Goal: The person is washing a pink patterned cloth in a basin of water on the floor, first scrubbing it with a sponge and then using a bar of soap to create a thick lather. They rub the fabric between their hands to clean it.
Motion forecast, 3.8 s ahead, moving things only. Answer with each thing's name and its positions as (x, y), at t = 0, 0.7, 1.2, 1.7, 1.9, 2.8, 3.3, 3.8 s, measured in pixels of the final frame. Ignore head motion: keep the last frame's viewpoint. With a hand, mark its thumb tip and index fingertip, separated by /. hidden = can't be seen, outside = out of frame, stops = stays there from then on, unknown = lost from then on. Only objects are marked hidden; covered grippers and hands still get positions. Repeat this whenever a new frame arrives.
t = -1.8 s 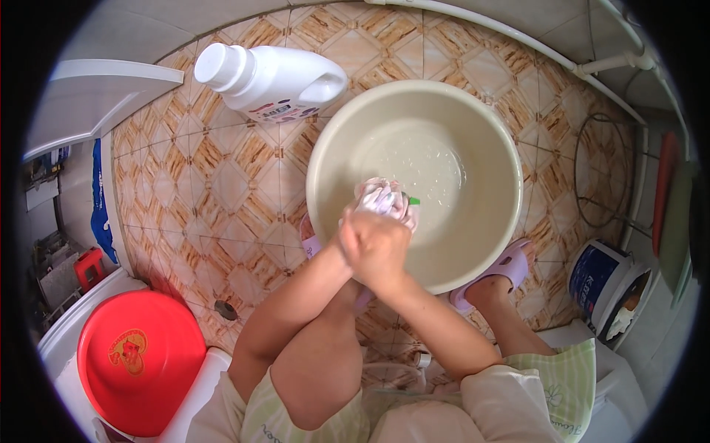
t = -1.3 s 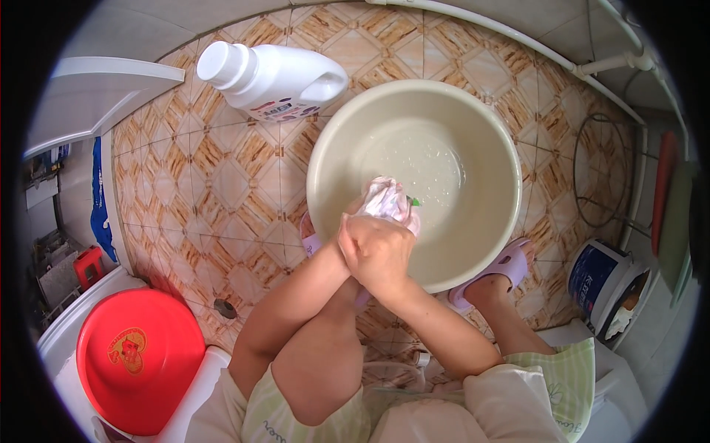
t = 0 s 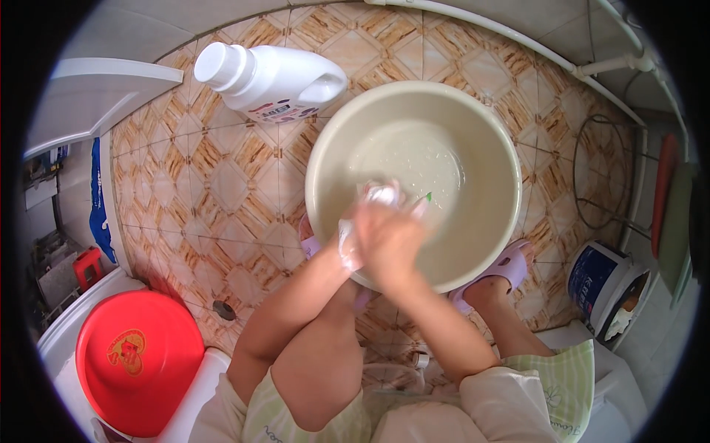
pink patterned cloth: (383, 199) (397, 208) (387, 218) (389, 201) (388, 201) (396, 207) stops
left hand: (386, 185)/(405, 187) (381, 172)/(397, 181) (389, 192)/(407, 191) (384, 194)/(415, 189) (366, 198)/(391, 194) (378, 197)/(404, 175) (385, 201)/(393, 196) (373, 187)/(397, 183)
right hand: (377, 197)/(383, 218) (426, 185)/(415, 206) (388, 187)/(392, 199) (380, 192)/(388, 216) (372, 191)/(380, 215) (428, 172)/(422, 199) (442, 186)/(444, 202) (363, 208)/(377, 223)

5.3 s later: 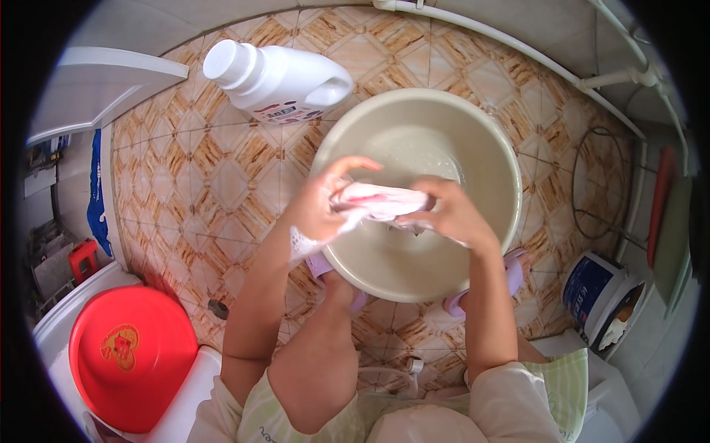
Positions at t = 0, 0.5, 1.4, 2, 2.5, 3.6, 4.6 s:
pink patterned cloth: (382, 202) (396, 199) (373, 215) (405, 208) (387, 216) (385, 207) (379, 218)
left hand: (378, 217)/(383, 180) (373, 209)/(347, 204) (381, 198)/(398, 191) (386, 200)/(396, 193) (404, 188)/(423, 188) (365, 169)/(400, 179) (385, 213)/(409, 210)
right hand: (405, 229)/(406, 199) (454, 201)/(464, 194) (371, 204)/(376, 207) (464, 179)/(463, 193) (382, 184)/(391, 189) (418, 205)/(417, 193) (370, 215)/(375, 214)

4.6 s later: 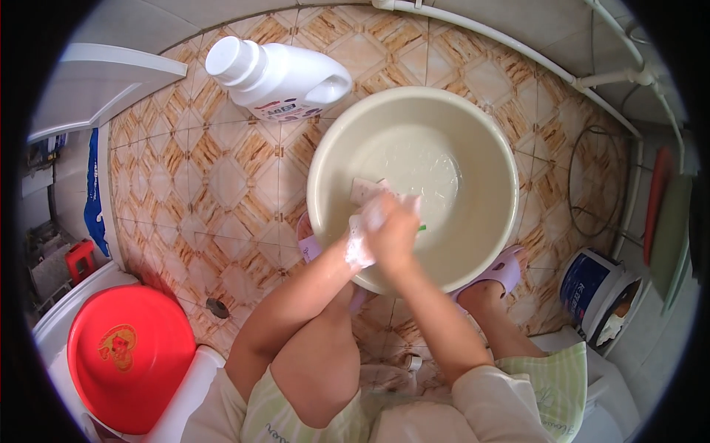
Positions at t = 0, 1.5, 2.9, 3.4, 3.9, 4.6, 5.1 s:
left hand: (381, 210)/(404, 207) (376, 192)/(401, 190) (364, 193)/(389, 191) (384, 198)/(396, 196) (399, 214)/(407, 203) (370, 184)/(387, 189) (375, 192)/(393, 196)
right hand: (367, 212)/(371, 211) (370, 203)/(380, 201) (345, 226)/(353, 228) (363, 205)/(372, 209) (383, 191)/(394, 202) (353, 212)/(364, 216) (376, 198)/(383, 201)

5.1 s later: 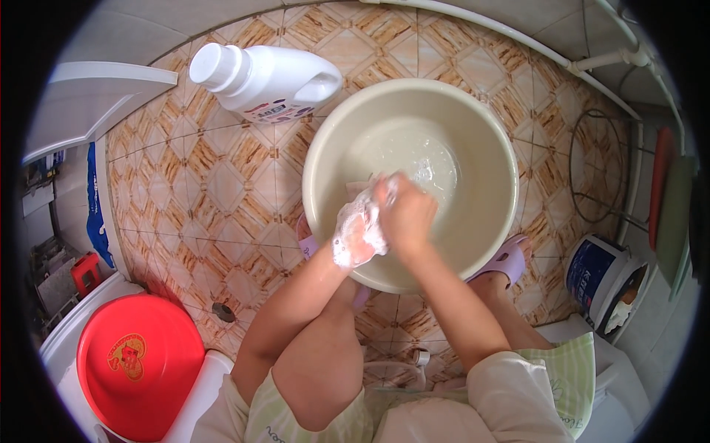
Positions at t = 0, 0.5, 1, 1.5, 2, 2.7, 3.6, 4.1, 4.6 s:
pink patterned cloth: (369, 213) (377, 216) (392, 196) (370, 201) (367, 213) (373, 202) (380, 217) (371, 205) (378, 199)
left hand: (373, 188)/(392, 190) (369, 183)/(392, 187) (378, 201)/(379, 192) (370, 178)/(393, 187) (376, 191)/(394, 195) (368, 191)/(394, 187) (389, 193)/(399, 194) (370, 200)/(395, 188) (372, 192)/(393, 193)
right hand: (374, 194)/(382, 196) (378, 182)/(390, 186) (435, 186)/(430, 190) (352, 204)/(366, 207) (373, 188)/(386, 200) (372, 199)/(378, 204) (383, 190)/(394, 199) (369, 199)/(381, 210) (375, 191)/(387, 199)

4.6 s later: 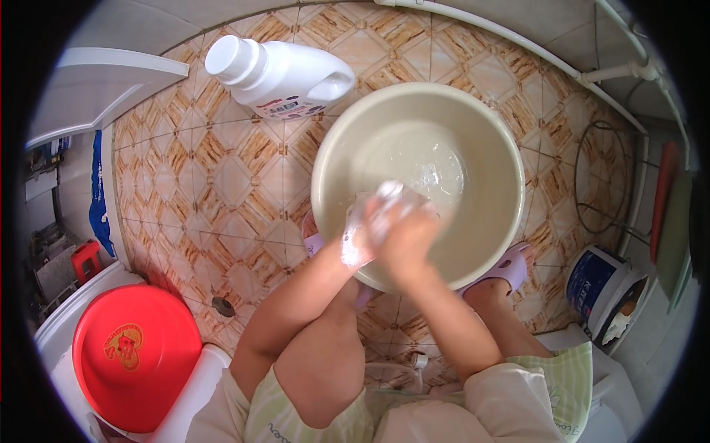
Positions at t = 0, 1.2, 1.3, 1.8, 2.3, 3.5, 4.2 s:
pink patterned cloth: (387, 200) (385, 200) (383, 214) (384, 214) (386, 204) (410, 198) (397, 187)
left hand: (382, 192)/(403, 195) (387, 200)/(400, 196) (393, 201)/(404, 196) (385, 191)/(406, 185) (388, 193)/(408, 186) (381, 181)/(398, 173) (357, 149)/(396, 162)
right hand: (385, 192)/(396, 201) (382, 194)/(391, 200) (379, 199)/(389, 206) (396, 192)/(405, 192) (382, 195)/(391, 204) (439, 166)/(429, 185) (434, 171)/(428, 167)

